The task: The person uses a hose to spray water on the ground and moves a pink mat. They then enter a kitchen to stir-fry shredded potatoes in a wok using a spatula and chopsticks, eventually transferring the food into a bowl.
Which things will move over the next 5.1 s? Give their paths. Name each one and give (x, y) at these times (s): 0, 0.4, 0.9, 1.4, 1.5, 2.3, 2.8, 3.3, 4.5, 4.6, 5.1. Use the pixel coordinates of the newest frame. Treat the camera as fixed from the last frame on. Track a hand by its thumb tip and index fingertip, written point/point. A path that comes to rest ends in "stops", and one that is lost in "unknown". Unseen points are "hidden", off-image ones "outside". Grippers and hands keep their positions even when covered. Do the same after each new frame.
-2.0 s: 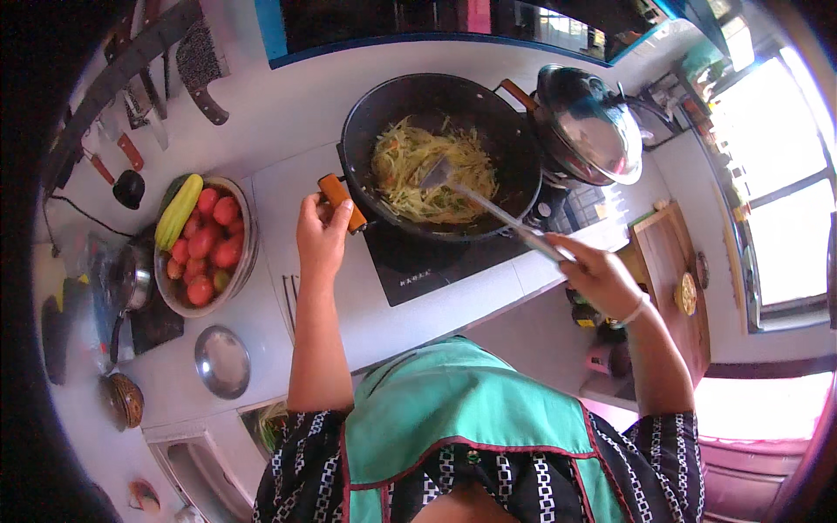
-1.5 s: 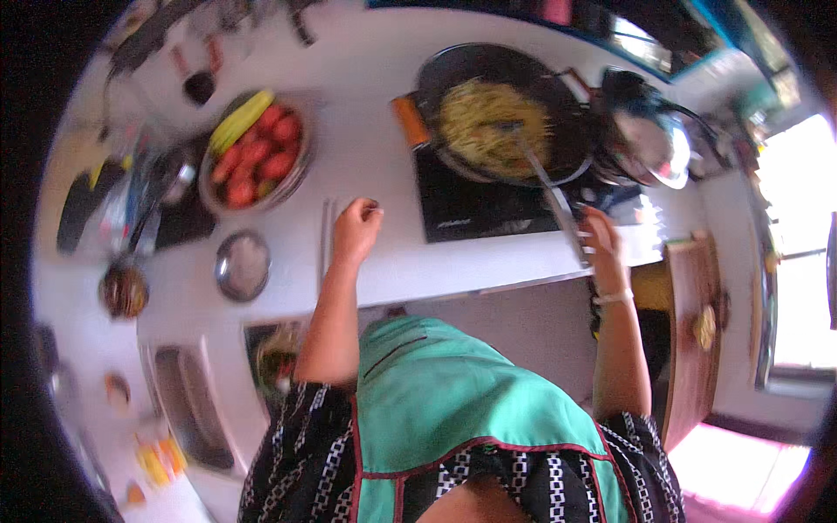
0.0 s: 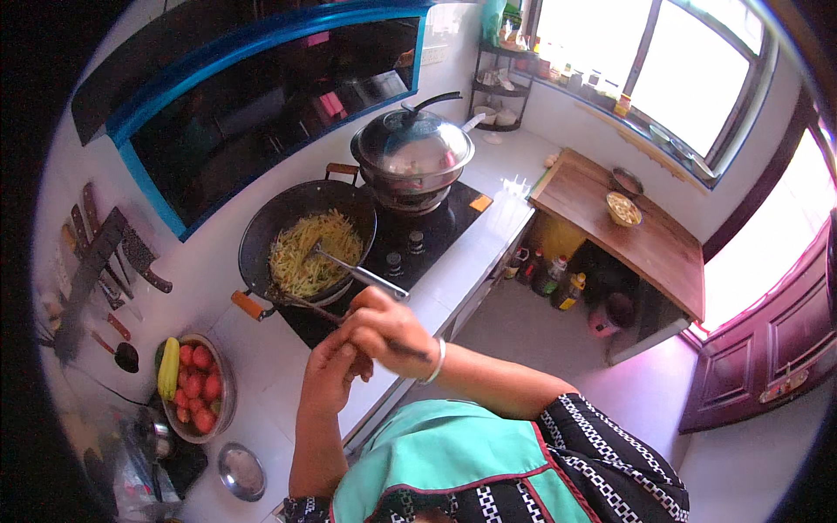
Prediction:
pair of dark chopsticks: (356, 327) (379, 235) (354, 182) (312, 218) (318, 214) (474, 271) (467, 372) (343, 450) (271, 465) (281, 477) (281, 477)
left hand: (350, 347)/(362, 337) (321, 282)/(330, 275) (263, 242)/(269, 237) (253, 257)/(255, 254) (252, 261)/(254, 257) (283, 281)/(287, 269) (348, 386)/(349, 367) (331, 452)/(342, 444) (284, 484)/(291, 482) (289, 481)/(296, 479) outside
right hand: (356, 333)/(348, 331) (377, 221)/(370, 219) (330, 173)/(330, 182) (303, 203)/(308, 208) (306, 195)/(307, 204) (541, 170)/(543, 216) (555, 327)/(537, 348) (356, 470)/(342, 464) (312, 456)/(300, 449) (311, 455)/(301, 450) outside

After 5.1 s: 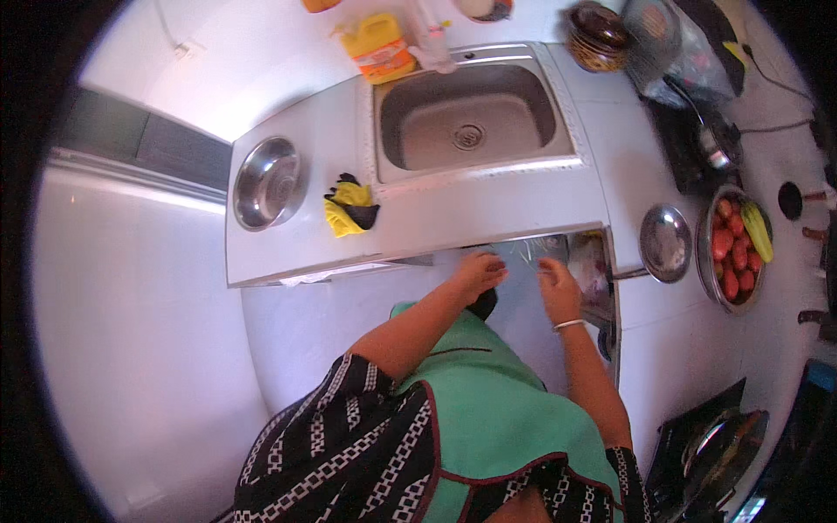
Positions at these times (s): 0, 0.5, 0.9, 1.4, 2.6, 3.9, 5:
yellow and black cloth: (349, 207) (370, 187) (505, 180) (635, 366) (710, 352) (614, 487) (704, 410)
left hand: (501, 266)/(502, 259) (374, 206)/(367, 194) (505, 208)/(512, 197) (626, 350)/(636, 345) (677, 335)/(690, 334) (599, 461)/(596, 463) (675, 374)/(678, 378)
right hand: (544, 273)/(544, 260) (407, 213)/(407, 196) (498, 257)/(505, 242) (626, 366)/(640, 362) (655, 336)/(655, 335) (588, 448)/(592, 450) (674, 378)/(675, 375)

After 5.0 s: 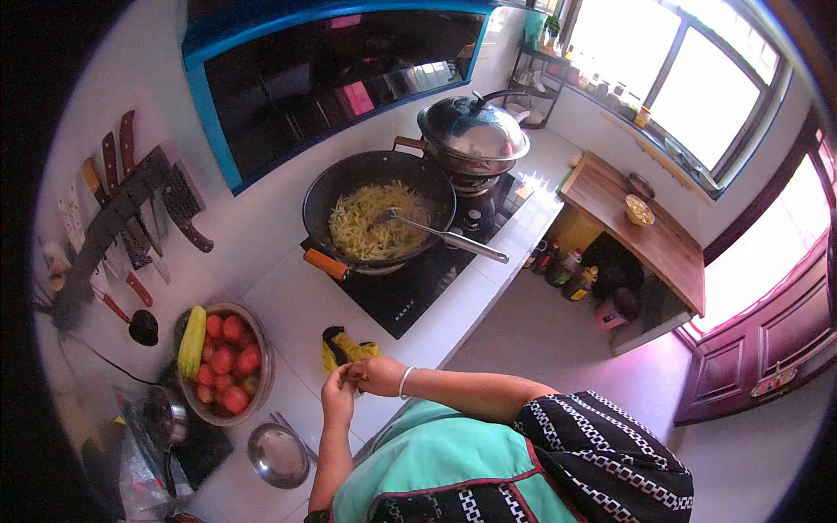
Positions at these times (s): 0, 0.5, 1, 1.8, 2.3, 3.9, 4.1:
left hand: (352, 377)/(352, 367) (348, 376)/(349, 364) (353, 376)/(354, 364) (344, 339)/(344, 333) (318, 285)/(323, 285) (356, 363)/(364, 361) (361, 328)/(371, 326)
right hand: (356, 383)/(353, 377) (352, 381)/(350, 375) (358, 382)/(355, 377) (370, 318)/(361, 310) (409, 170)/(405, 174) (395, 350)/(387, 349) (451, 281)/(436, 279)

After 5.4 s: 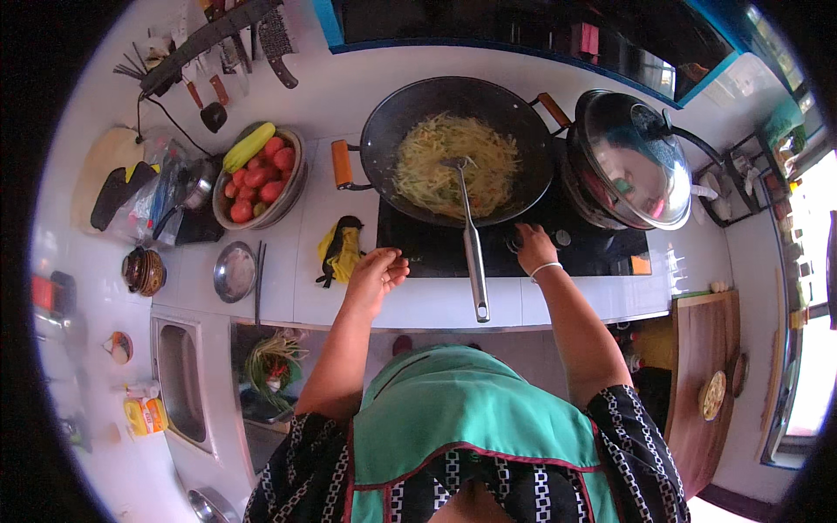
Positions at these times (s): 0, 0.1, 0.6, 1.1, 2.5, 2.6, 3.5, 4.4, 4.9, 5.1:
metal spatula: (471, 235) (471, 235) (476, 228) (544, 144) (514, 182) (523, 182) (478, 118) (450, 238) hidden hidden
left hand: (389, 251)/(396, 254) (390, 251)/(397, 254) (338, 182)/(333, 179) (358, 166)/(341, 147) (351, 170)/(338, 151) (352, 169)/(339, 151) (352, 170)/(336, 151) (317, 264)/(327, 268) (360, 351)/(360, 344) (356, 330)/(355, 321)
right hand: (524, 242)/(519, 224) (522, 239)/(520, 223) (501, 252)/(484, 248) (605, 128)/(588, 118) (609, 168)/(596, 173) (594, 165)/(584, 166) (563, 134)/(539, 112) (380, 332)/(374, 317) (366, 354)/(362, 347) (362, 324)/(358, 323)

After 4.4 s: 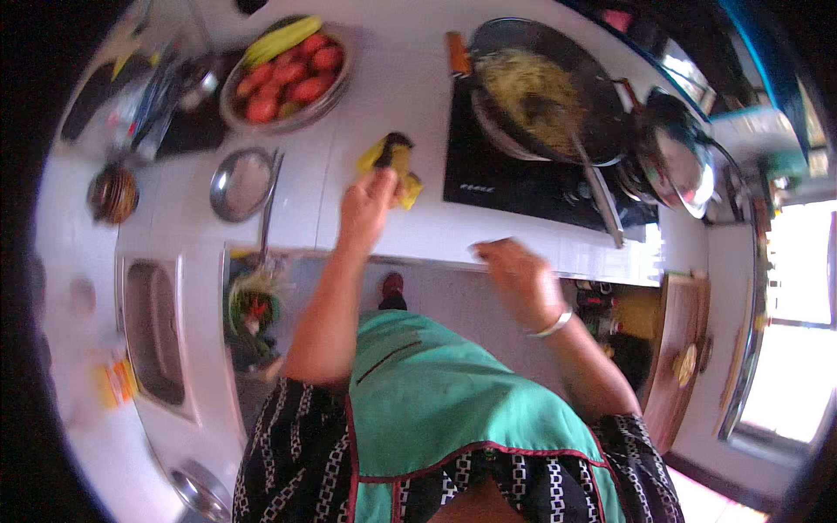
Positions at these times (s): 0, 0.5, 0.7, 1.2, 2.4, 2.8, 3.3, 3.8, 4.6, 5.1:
blue and white patterned bowl: hidden hidden hidden (354, 227) (354, 227) (354, 227) (354, 227) (354, 227) (366, 212) (383, 333)
left hand: (386, 171)/(392, 179) (377, 285)/(375, 277) (369, 262)/(366, 252) (371, 248)/(367, 236) (365, 279)/(365, 271) (359, 277)/(360, 270) (371, 277)/(373, 270) (366, 285)/(366, 278) (367, 269)/(370, 260) (362, 333)/(369, 330)
right hand: (483, 252)/(476, 236) (383, 288)/(378, 281) (376, 255)/(370, 254) (389, 210)/(388, 201) (453, 171)/(453, 159) (455, 168)/(452, 155) (494, 178)/(493, 169) (444, 166)/(448, 158) (425, 178)/(423, 171) (411, 363)/(405, 353)

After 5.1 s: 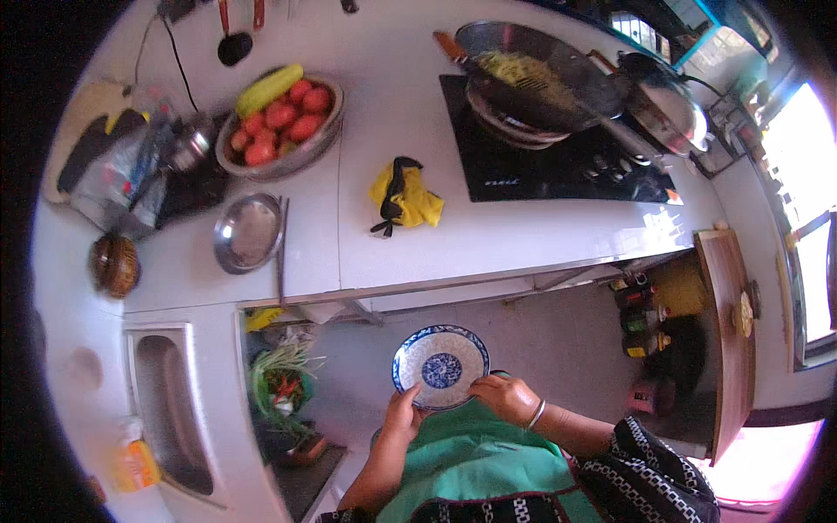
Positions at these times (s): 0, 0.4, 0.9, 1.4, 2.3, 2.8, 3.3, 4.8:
blue and white patterned bowl: (441, 367) (471, 277) (582, 223) (560, 207) (477, 284) (434, 231) stops
left hand: (412, 378)/(419, 374) (390, 304)/(394, 283) (455, 210)/(472, 206) (451, 204)/(467, 208) (405, 170)/(410, 170) (395, 232)/(400, 231) (390, 173)/(376, 155) (419, 188)/(413, 167)
right hand: (482, 397)/(471, 387) (605, 347)/(600, 326) (621, 309)/(603, 292) (565, 278)/(550, 268) (506, 317)/(500, 321) (471, 283)/(464, 281) (528, 291)/(514, 284) (689, 230)/(689, 198)

